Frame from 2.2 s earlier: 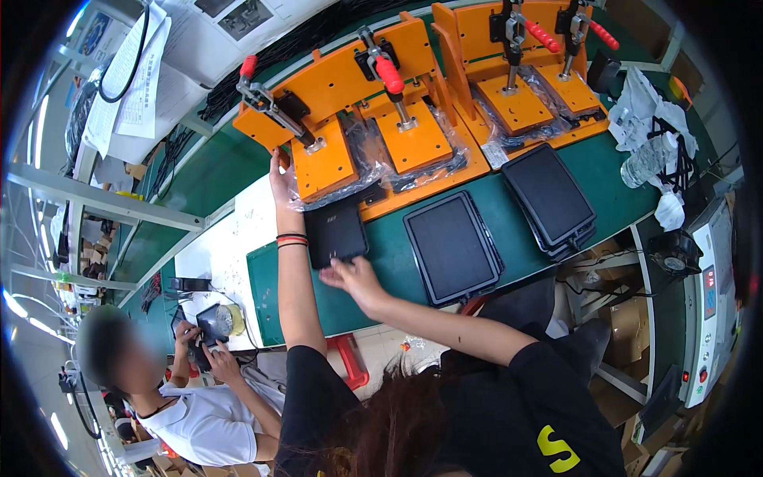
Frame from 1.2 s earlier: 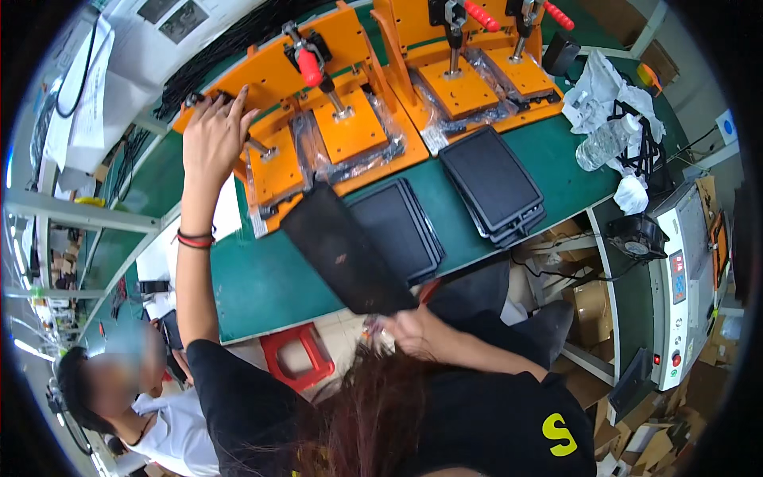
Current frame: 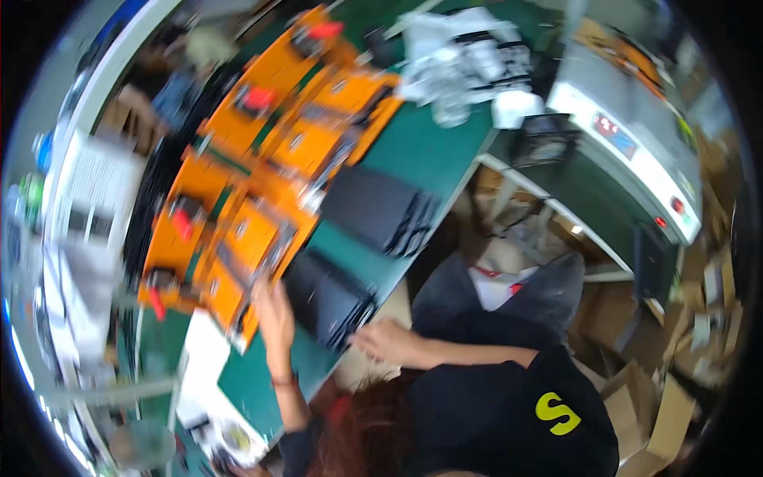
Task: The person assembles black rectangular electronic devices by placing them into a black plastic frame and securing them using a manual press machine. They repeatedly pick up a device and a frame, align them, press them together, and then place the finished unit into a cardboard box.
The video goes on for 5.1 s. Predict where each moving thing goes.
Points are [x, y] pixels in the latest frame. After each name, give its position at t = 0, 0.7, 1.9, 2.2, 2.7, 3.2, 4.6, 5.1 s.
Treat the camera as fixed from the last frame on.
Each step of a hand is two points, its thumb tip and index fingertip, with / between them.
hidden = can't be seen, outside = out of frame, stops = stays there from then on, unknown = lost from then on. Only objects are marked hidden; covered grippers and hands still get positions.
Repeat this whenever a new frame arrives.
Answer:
black plastic frame: hidden hidden [561, 474] outside [636, 314] [561, 244] [627, 282] [598, 272]
left hand: [278, 283]/[273, 269] [601, 237]/[603, 234] [604, 188]/[610, 183] [605, 192]/[611, 188] [614, 235]/[633, 219] [525, 199]/[533, 179] [614, 66]/[597, 63] [562, 45]/[566, 53]
right hand: [352, 338]/[368, 342] [651, 338]/[661, 323] outside outside [666, 351]/[653, 342] [588, 282]/[584, 268] [620, 339]/[620, 332] [597, 326]/[598, 319]

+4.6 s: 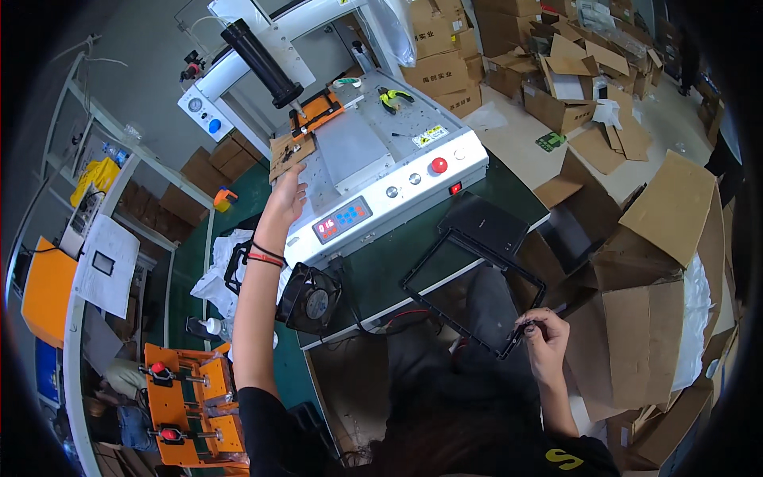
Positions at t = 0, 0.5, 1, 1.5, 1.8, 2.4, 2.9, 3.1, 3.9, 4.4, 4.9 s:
black plastic frame: [473, 292] [453, 311] [428, 315] [427, 317] [428, 313] [437, 304] [441, 299] [443, 300] [444, 303] [444, 304] [446, 298]
left hand: [300, 163]/[301, 170] [275, 193]/[285, 192] [281, 196]/[290, 197] [282, 196]/[291, 197] [283, 196]/[292, 197] [284, 196]/[293, 197] [285, 196]/[294, 197] [285, 195]/[294, 197] [285, 196]/[293, 198] [285, 196]/[293, 197] [278, 193]/[290, 196]
right hand: [526, 326]/[522, 319] [506, 336]/[501, 331] [483, 336]/[476, 331] [480, 334]/[474, 330] [480, 330]/[474, 326] [483, 325]/[478, 320] [488, 323]/[483, 315] stops

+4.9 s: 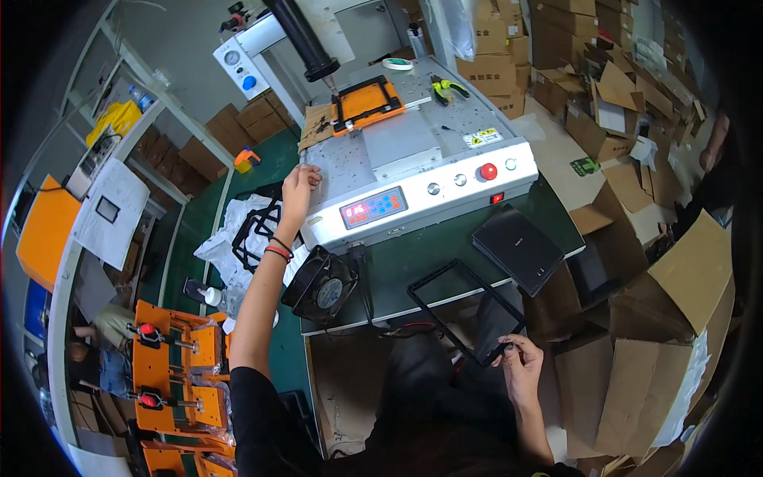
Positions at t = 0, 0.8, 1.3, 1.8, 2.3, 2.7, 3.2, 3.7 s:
black plastic frame: [466, 312] [499, 278] [482, 272] [506, 147] [370, 119] [373, 124] stops
black plastic frame: [365, 103] [380, 93] [381, 94] [352, 74] [284, 368] [303, 370] [342, 361] [373, 317]
left hand: [305, 166]/[317, 171] [359, 106]/[332, 121] [378, 108]/[323, 112] [361, 95]/[317, 107] [308, 415]/[265, 354] [326, 420]/[284, 352] [353, 416]/[317, 345] [388, 382]/[348, 320]
right hand: [506, 348]/[501, 339] [537, 322]/[531, 316] [534, 307]/[526, 303] [540, 195]/[531, 189] [373, 133]/[375, 135] [374, 143]/[377, 146] [426, 130]/[422, 117] [521, 190]/[516, 165]

